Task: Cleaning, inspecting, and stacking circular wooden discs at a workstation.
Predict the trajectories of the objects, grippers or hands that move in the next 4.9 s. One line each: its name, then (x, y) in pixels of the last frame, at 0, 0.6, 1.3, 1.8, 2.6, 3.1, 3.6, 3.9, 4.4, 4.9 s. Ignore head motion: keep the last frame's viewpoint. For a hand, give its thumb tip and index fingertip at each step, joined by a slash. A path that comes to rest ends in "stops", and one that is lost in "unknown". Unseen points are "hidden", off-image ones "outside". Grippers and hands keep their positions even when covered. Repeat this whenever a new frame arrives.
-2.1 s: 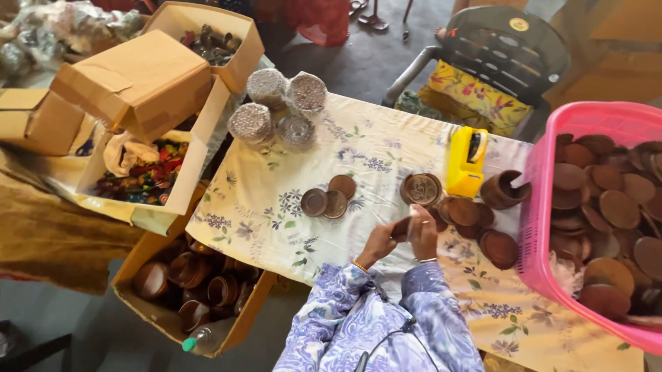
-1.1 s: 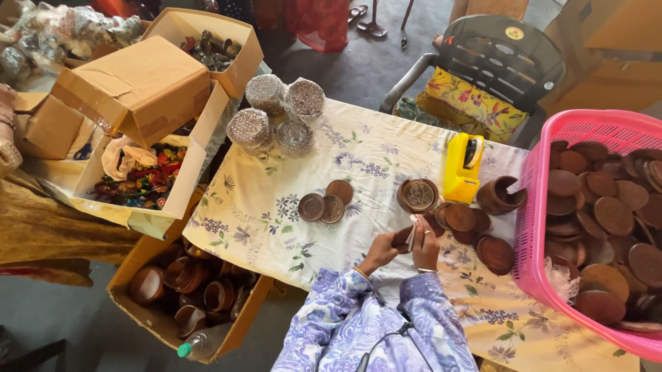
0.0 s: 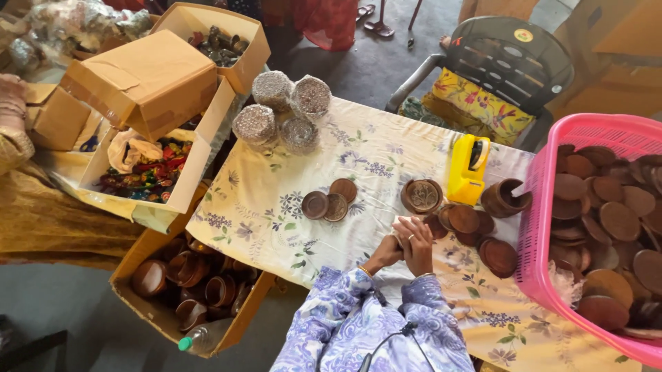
round dark brown wooden disc: (399, 241) (402, 242) (402, 244) (398, 243) (404, 226) (408, 230) (409, 225) (405, 218) (400, 219) (403, 239)
small folded whitish cloth: (401, 224) (410, 231) (407, 227) (403, 226) (419, 213) (417, 216) (430, 213) (424, 223) (418, 219) (413, 219)
left hand: (411, 251)/(410, 246) (413, 250)/(410, 239) (408, 252)/(405, 248) (407, 246)/(405, 243) (414, 236)/(413, 222) (413, 232)/(410, 227) (414, 230)/(416, 220) (400, 211)/(401, 206) (399, 211)/(403, 208) (406, 223)/(412, 222)
right hand: (402, 232)/(397, 223) (418, 230)/(416, 228) (411, 231)/(407, 223) (408, 234)/(403, 222) (419, 227)/(419, 219) (419, 230)/(417, 212) (427, 229)/(431, 215) (403, 236)/(430, 219) (402, 238)/(421, 215) (419, 227)/(415, 219)

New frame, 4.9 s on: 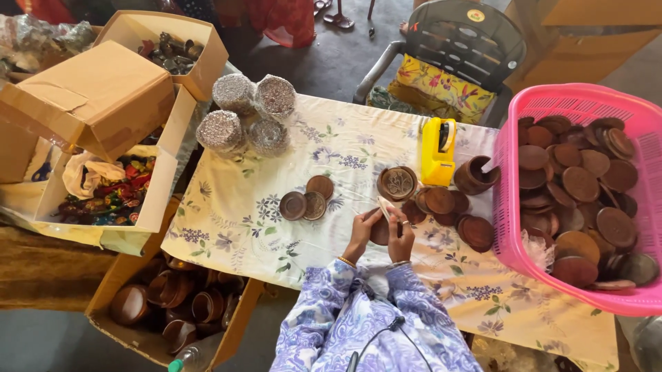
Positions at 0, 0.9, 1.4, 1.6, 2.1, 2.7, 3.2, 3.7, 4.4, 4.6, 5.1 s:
round dark brown wooden disc: (381, 229) (380, 221) (394, 227) (389, 229) (382, 234) (378, 218) (383, 224) (384, 231) (389, 229) (379, 208) (380, 215)
small folded whitish cloth: (387, 209) (394, 210) (400, 211) (397, 216) (390, 215) (396, 209) stops
left hand: (381, 213)/(387, 212) (370, 204)/(376, 202) (391, 223)/(393, 230) (381, 215)/(387, 225) (384, 220)/(391, 225) (373, 210)/(380, 221) (382, 215)/(389, 220) (384, 215)/(390, 219) (388, 214)/(395, 217) (369, 200)/(378, 205) (377, 206)/(385, 208)
right hand: (393, 215)/(389, 208) (402, 222)/(399, 208) (422, 213)/(405, 207) (412, 216)/(395, 215) (398, 219)/(390, 215) (397, 220)/(397, 209) (402, 216)/(396, 214) (407, 215)/(390, 210) (410, 218)/(398, 211) (390, 227)/(398, 211) (403, 219)/(398, 207)

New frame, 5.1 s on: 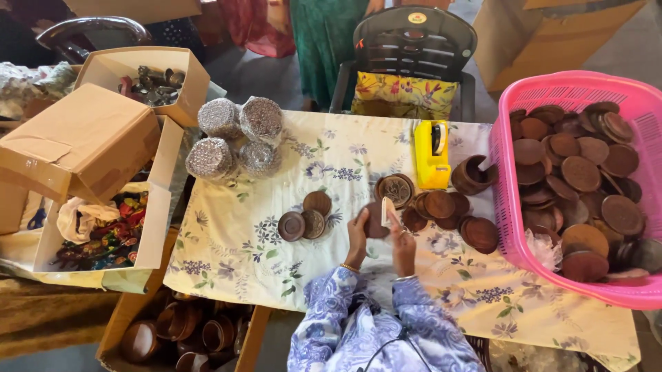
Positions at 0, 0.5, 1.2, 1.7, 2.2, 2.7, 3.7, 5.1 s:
small folded whitish cloth: (387, 212) (383, 213) (387, 219) (377, 218) (368, 220) (361, 222) (379, 218) (401, 260)
left hand: (370, 212)/(379, 213) (363, 208)/(373, 209) (368, 218)/(367, 226) (351, 209)/(362, 211) (354, 210)/(375, 208) (367, 217)/(374, 209) (363, 213)/(377, 207) (349, 228)/(349, 218)
right hand: (396, 224)/(390, 212) (394, 224)/(387, 214) (401, 221)/(391, 216) (378, 233)/(378, 220) (371, 236)/(368, 225) (363, 236)/(365, 214) (366, 238)/(374, 203) (407, 260)/(393, 267)

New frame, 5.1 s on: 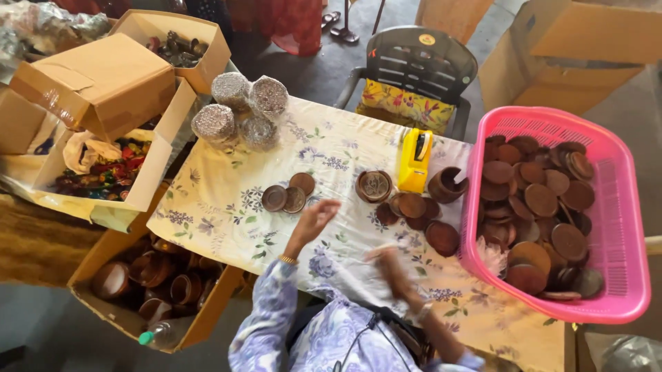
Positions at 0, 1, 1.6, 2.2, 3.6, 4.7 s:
round dark brown wooden disc: hidden (417, 286) (363, 220) (357, 210) (360, 205) (356, 212)
small folded whitish cloth: (379, 253) (419, 261) (366, 210) (390, 213) (366, 204) (369, 210)
left hand: (336, 212)/(338, 203) (306, 242)/(319, 229) (360, 202)/(377, 205) (352, 207)/(357, 202) (332, 198)/(368, 199) (345, 198)/(350, 200)
right hand: (384, 254)/(370, 259) (410, 261)/(421, 260) (363, 207)/(368, 194) (404, 211)/(396, 222) (356, 216)/(354, 199) (365, 208)/(372, 196)

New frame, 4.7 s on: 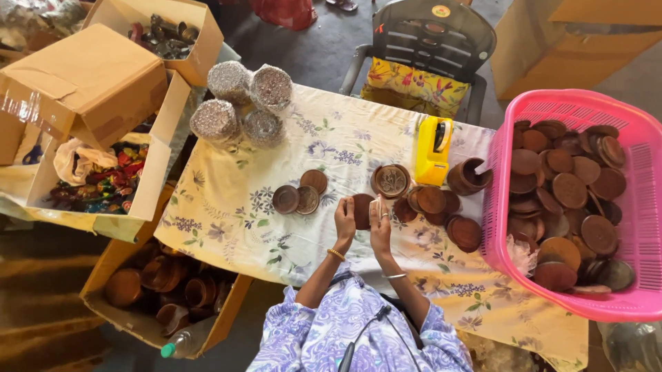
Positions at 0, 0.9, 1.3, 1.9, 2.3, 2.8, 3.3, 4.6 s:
round dark brown wooden disc: (362, 211) (364, 235) (363, 211) (362, 213) (365, 215) (351, 224) (358, 219) (371, 221)
small folded whitish cloth: (376, 210) (371, 220) (378, 215) (380, 206) (384, 216) (356, 209) (377, 219) (376, 207)
left hand: (350, 197)/(355, 199) (363, 221)/(366, 223) (359, 204)/(359, 203) (365, 215)/(363, 210) (364, 218)/(364, 211) (357, 229)/(355, 223) (365, 224)/(361, 216) (374, 224)/(373, 213)
right hand: (373, 208)/(379, 194) (372, 214)/(366, 205) (377, 214)/(375, 210) (379, 210)/(378, 197) (380, 213)/(379, 205) (356, 216)/(354, 203) (375, 217)/(377, 203) (381, 214)/(376, 198)

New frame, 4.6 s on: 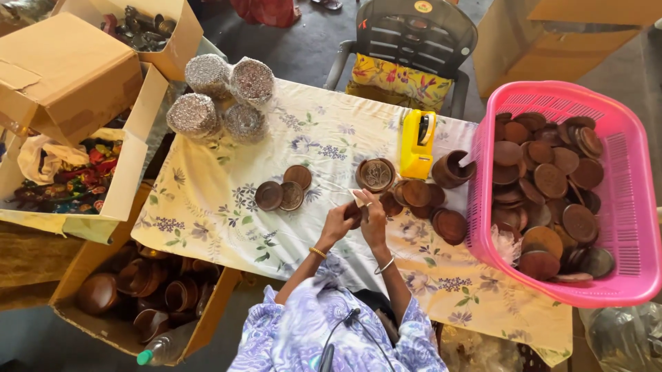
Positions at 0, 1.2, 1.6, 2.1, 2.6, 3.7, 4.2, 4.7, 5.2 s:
round dark brown wooden disc: (353, 212) (335, 198) (346, 201) (339, 193) (321, 208) (324, 210) (324, 210) (334, 210) (351, 201)
small folded whitish cloth: (358, 197) (362, 213) (366, 213) (354, 216) (356, 218) (347, 211) (352, 214) (376, 211) (341, 212)
left hand: (357, 215)/(356, 205) (330, 195)/(338, 199) (343, 204)/(352, 205) (343, 207)/(341, 193) (322, 206)/(317, 196) (342, 204)/(347, 198) (349, 217)/(353, 204) (342, 222)/(324, 194) (334, 192)/(353, 196)
right hand: (363, 205)/(358, 189) (377, 202)/(384, 191) (382, 207)/(389, 193) (373, 205)/(369, 201) (372, 213)/(377, 194) (343, 227)/(343, 216) (355, 219)/(371, 195) (385, 205)/(385, 204) (337, 220)/(340, 200)

